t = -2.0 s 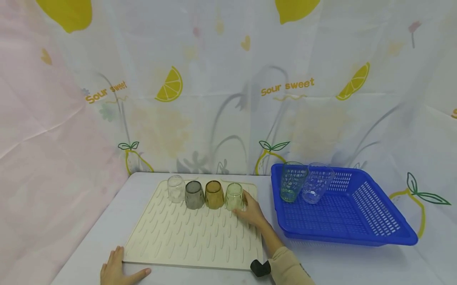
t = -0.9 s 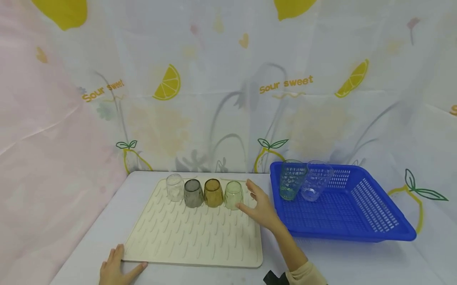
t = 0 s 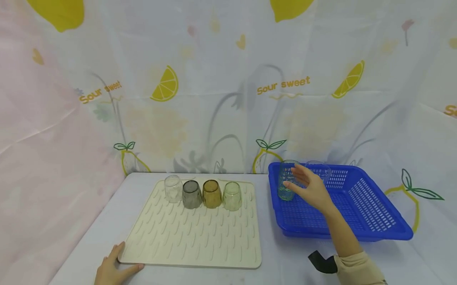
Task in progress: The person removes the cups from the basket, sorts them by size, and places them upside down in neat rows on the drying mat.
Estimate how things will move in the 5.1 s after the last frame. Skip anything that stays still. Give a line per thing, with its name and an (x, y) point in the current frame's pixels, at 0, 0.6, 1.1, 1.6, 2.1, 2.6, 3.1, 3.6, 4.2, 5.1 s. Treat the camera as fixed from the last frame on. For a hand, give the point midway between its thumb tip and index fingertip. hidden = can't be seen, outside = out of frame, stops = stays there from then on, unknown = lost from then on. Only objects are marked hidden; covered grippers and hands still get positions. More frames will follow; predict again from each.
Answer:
large clear cup: (318, 174) (318, 174) (318, 174) (313, 183) (314, 183) (322, 178) (322, 178) (319, 179) (287, 187) (248, 207)
left hand: (128, 256) (127, 257) (127, 256) (127, 257) (127, 256) (130, 240) (155, 222) (181, 209) (215, 199) (242, 199)
right hand: (288, 174) (315, 164) (312, 170) (313, 169) (315, 171) (324, 166) (329, 164) (326, 164) (294, 173) (249, 197)

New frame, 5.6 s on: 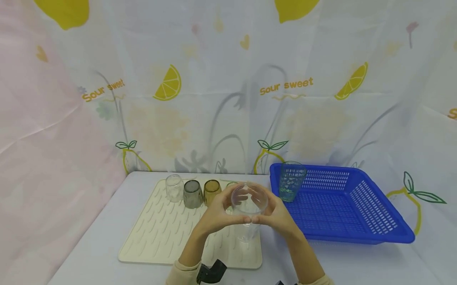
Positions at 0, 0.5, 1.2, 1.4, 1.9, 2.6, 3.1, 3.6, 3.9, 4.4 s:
large clear cup: (248, 211) (247, 209) (243, 205) (239, 201) (247, 204) (254, 205) (252, 207) (251, 206) (250, 205) (241, 206)
left hand: (244, 200) (245, 199) (239, 188) (227, 187) (222, 207) (239, 222) (245, 224) (245, 224) (223, 231) (168, 241)
right hand: (246, 201) (244, 212) (239, 229) (243, 223) (268, 199) (266, 184) (251, 186) (244, 189) (242, 189) (232, 189)

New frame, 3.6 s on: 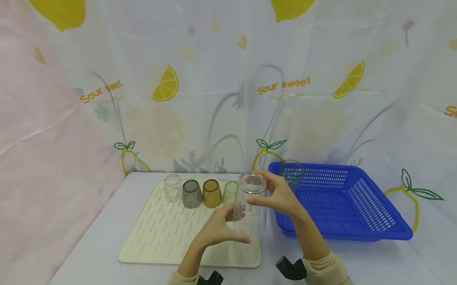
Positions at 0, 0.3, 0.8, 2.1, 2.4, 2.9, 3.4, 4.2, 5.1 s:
large clear cup: (249, 205) (248, 204) (240, 205) (216, 209) (208, 208) (191, 208) (167, 206) (158, 208) (157, 208)
left hand: (244, 223) (223, 230) (167, 241) (123, 260) (126, 256) stops
right hand: (243, 188) (241, 188) (231, 189) (204, 195) (198, 194) (180, 195) (156, 195) (147, 199) (161, 197)

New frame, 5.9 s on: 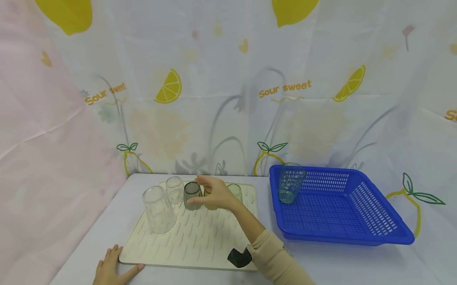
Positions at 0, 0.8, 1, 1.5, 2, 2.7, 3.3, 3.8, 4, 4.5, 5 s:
large green cup: (291, 183) (291, 183) (291, 183) (291, 183) (291, 183) (291, 183) (290, 183) (292, 176) (292, 174) (289, 174) (278, 182)
right hand: (189, 189) (235, 170) (247, 166) (273, 160) (290, 162) (288, 172) (289, 171) (292, 164) (293, 162) (287, 161) (275, 170)

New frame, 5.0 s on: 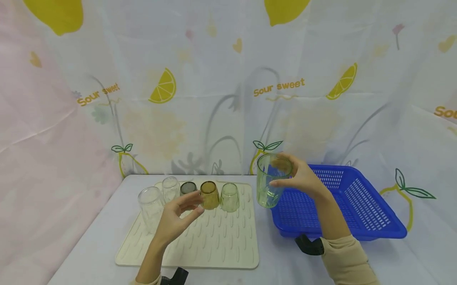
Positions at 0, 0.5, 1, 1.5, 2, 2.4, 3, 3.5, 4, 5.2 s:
large green cup: (272, 180) (257, 193) (246, 200) (241, 201) (241, 195) (239, 189) (250, 193) (252, 196) (252, 199) (244, 200)
left hand: (197, 202) (224, 193) (239, 193) (239, 190) (238, 183) (225, 178) (226, 198) (235, 209) (246, 217) (170, 248)
right hand: (270, 169) (254, 182) (242, 190) (239, 189) (234, 225) (247, 206) (270, 185) (266, 178) (251, 182) (237, 187)

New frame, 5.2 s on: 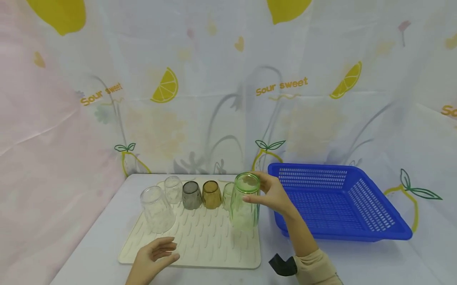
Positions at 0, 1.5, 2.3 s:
large green cup: (246, 201) (194, 211) hidden
left hand: (172, 247) (129, 259) unknown
right hand: (239, 187) (182, 200) unknown

